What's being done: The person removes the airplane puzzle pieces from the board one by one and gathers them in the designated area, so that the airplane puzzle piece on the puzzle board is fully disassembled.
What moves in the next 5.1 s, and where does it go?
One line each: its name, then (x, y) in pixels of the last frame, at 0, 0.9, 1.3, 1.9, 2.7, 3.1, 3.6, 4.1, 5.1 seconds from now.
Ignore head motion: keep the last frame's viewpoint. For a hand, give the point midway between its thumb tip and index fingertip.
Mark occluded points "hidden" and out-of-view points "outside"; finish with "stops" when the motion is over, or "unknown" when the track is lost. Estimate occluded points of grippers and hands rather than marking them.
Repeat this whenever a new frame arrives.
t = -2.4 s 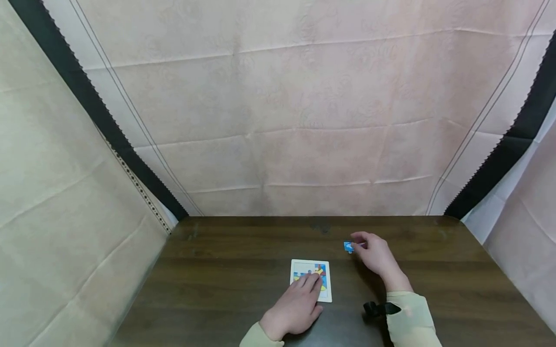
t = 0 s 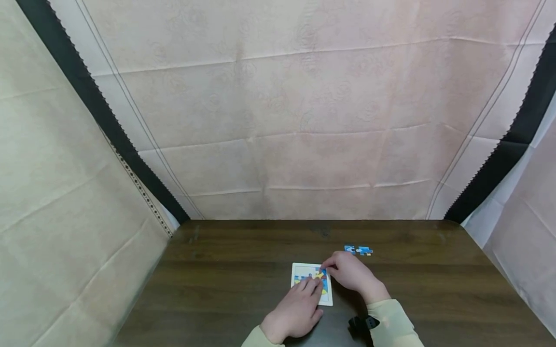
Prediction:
blue puzzle corner piece with yellow and red patch: (321, 273) (320, 272) (320, 273) (320, 271) (320, 271) (321, 270) (325, 270) (328, 268) (387, 250)
right hand: (322, 271) (321, 270) (320, 269) (318, 269) (318, 270) (320, 274) (323, 271) (328, 268) (388, 250)

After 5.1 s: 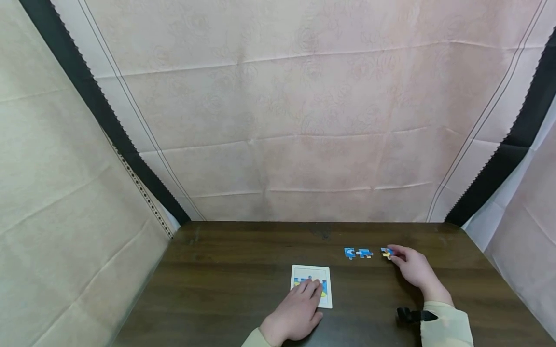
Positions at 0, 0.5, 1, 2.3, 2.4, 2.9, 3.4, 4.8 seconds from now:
right hand: (388, 252) (383, 254) (382, 253) (380, 254) (380, 253) (346, 258) (319, 280) (305, 276)

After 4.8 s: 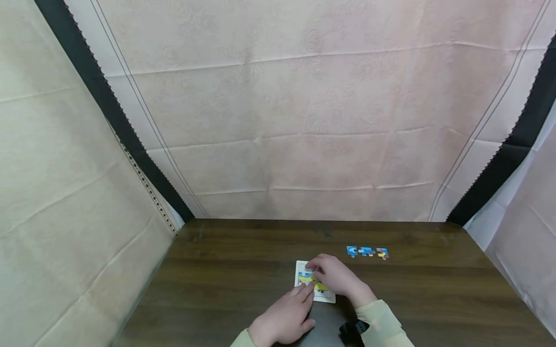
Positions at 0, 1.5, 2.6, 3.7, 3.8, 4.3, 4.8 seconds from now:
blue and yellow puzzle edge piece: (304, 278) (304, 277) (306, 275) (306, 275) (306, 274) (318, 268) (350, 270)
right hand: (308, 273) (305, 276) (305, 273) (305, 273) (305, 271) (317, 264) (348, 265)

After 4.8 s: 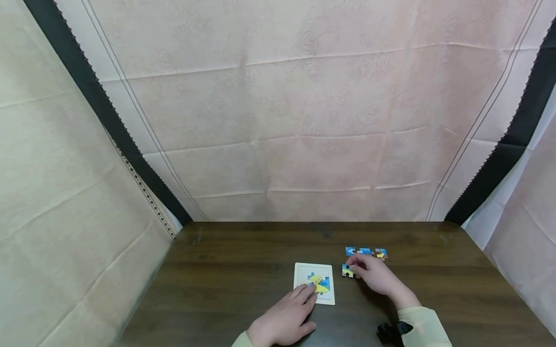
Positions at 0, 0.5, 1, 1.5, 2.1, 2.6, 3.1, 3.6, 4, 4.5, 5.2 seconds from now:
right hand: (347, 267) (354, 264) (351, 271) (351, 269) (352, 269) (352, 269) (353, 269) (353, 268) (353, 267) (351, 265) (313, 272)

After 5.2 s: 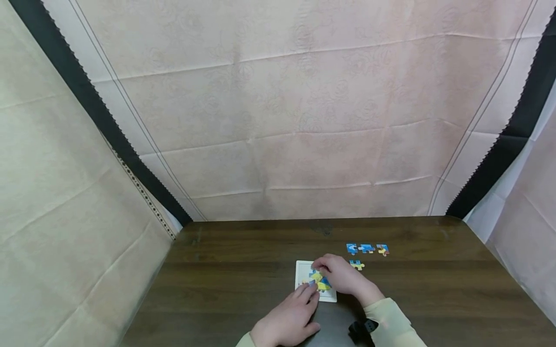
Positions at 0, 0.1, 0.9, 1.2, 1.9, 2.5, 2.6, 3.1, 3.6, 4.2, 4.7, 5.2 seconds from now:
mostly yellow puzzle piece with blue tabs: (315, 276) (315, 276) (316, 276) (316, 277) (315, 276) (314, 274) (314, 274) (314, 272) (314, 271) (314, 271) (333, 269) (370, 265)
right hand: (314, 270) (314, 272) (315, 274) (315, 272) (313, 272) (311, 270) (311, 270) (310, 268) (311, 269) (312, 268) (332, 261) (367, 257)

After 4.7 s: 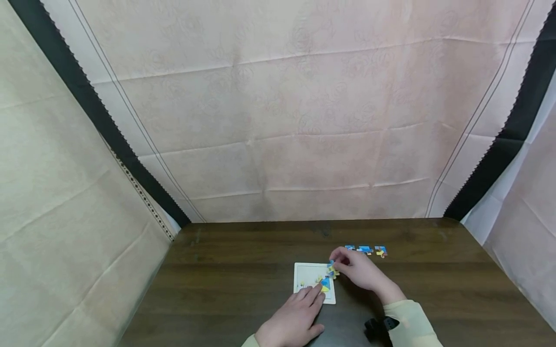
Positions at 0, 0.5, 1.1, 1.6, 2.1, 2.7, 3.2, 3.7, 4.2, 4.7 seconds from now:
mostly yellow puzzle piece with blue tabs: (332, 270) (368, 266) (370, 265) (369, 265) (369, 265) (370, 264) (369, 264) (369, 264) (369, 264) hidden
right hand: (330, 262) (365, 259) (369, 260) (369, 266) (368, 267) (369, 267) (369, 267) (369, 266) (368, 265) (349, 260)

